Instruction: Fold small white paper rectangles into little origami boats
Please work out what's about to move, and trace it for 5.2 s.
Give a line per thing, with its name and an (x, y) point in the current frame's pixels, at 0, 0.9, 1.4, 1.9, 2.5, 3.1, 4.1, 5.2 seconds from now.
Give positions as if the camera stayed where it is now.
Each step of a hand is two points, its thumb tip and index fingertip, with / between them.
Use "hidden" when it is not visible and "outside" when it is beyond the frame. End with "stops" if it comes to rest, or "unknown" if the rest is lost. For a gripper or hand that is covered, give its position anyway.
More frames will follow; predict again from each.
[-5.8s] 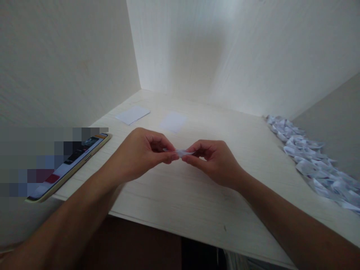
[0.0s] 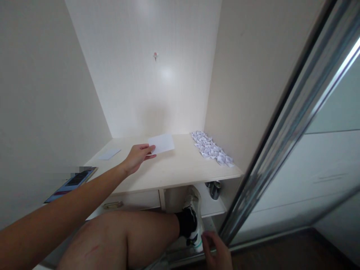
white paper rectangle: (161, 144) (154, 149) (154, 150) (154, 150) (153, 147) (155, 153) (151, 150) (153, 157)
left hand: (158, 146)/(154, 150) (147, 150)/(146, 151) (148, 153)/(146, 151) (147, 154)/(146, 153) (148, 157)/(146, 143) (153, 159)/(154, 153) (152, 151)/(148, 146) (152, 153)/(150, 152)

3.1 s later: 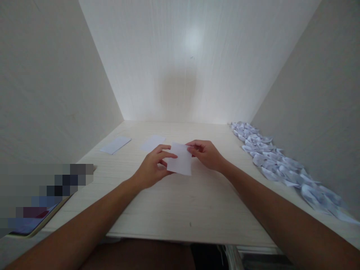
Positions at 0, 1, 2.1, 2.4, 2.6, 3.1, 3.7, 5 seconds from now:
white paper rectangle: (179, 159) (175, 154) (177, 169) (176, 169) (176, 169) (177, 169) (177, 168) (177, 176)
left hand: (176, 169)/(178, 159) (175, 158)/(169, 145) (175, 161)/(172, 156) (176, 161)/(172, 157) (175, 161)/(172, 156) (175, 160)/(173, 156) (176, 160)/(172, 156) (177, 166)/(176, 156)
right hand: (187, 148)/(184, 148) (181, 154)/(183, 155) (178, 159)/(179, 153) (177, 160)/(179, 154) (177, 160)/(179, 154) (177, 160)/(180, 154) (178, 159)/(180, 153) (176, 164)/(176, 165)

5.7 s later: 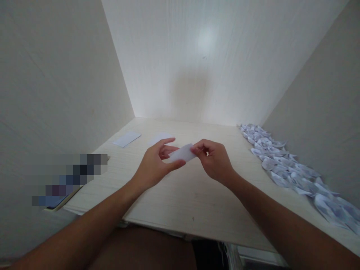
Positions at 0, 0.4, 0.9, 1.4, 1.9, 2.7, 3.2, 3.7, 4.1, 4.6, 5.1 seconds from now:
white paper rectangle: (182, 154) (188, 145) (187, 148) (190, 145) (194, 140) (187, 145) (180, 152) (182, 153) (183, 154) (184, 154) (182, 148)
left hand: (186, 161)/(177, 142) (206, 154)/(201, 153) (200, 152)/(196, 153) (184, 148)/(180, 150) (191, 154)/(188, 154) (186, 151)/(184, 156) (174, 153)/(165, 157) (181, 154)/(174, 154) (181, 155)/(172, 155) (178, 160)/(181, 156) (175, 156)/(176, 154)
right hand: (191, 147)/(192, 153) (196, 140)/(198, 149) (195, 143)/(196, 149) (201, 140)/(200, 146) (203, 137)/(203, 143) (185, 151)/(188, 145) (193, 142)/(192, 137) (185, 151)/(190, 148) (184, 153)/(194, 153) (187, 152)/(193, 152) (188, 155)/(188, 147)

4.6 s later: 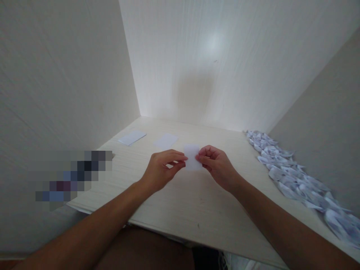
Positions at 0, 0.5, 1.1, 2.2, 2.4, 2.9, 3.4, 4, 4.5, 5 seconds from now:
white paper rectangle: (192, 157) (191, 152) (190, 153) (193, 158) (192, 158) (191, 160) (191, 161) (192, 160) (192, 161) (192, 168)
left hand: (185, 163)/(189, 159) (183, 159)/(184, 157) (184, 161)/(188, 159) (190, 158)/(188, 149) (189, 157)/(188, 150) (191, 159)/(188, 152) (191, 159)/(189, 152) (190, 156)/(186, 152) (189, 157)/(187, 153) (191, 162)/(190, 159)
right hand: (195, 156)/(201, 156) (197, 159)/(197, 151) (192, 163)/(190, 160) (193, 160)/(197, 157) (193, 161)/(196, 147) (192, 159)/(194, 154) (193, 159)/(195, 154) (193, 158)/(196, 153) (193, 159)/(196, 154) (191, 161)/(191, 162)

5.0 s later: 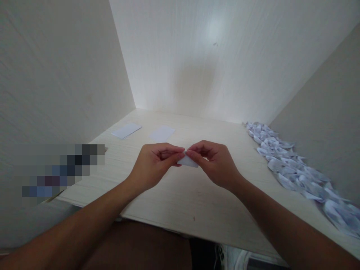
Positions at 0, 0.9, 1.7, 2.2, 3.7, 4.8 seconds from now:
left hand: (186, 154)/(185, 151) (186, 158)/(185, 162) (191, 158)/(186, 157) (189, 155)/(185, 155) (183, 151)/(184, 155) (187, 154)/(187, 163)
right hand: (187, 152)/(187, 154) (190, 156)/(190, 162) (192, 149)/(193, 156) (191, 149)/(192, 156) (188, 147)/(190, 154) (190, 146)/(193, 153)

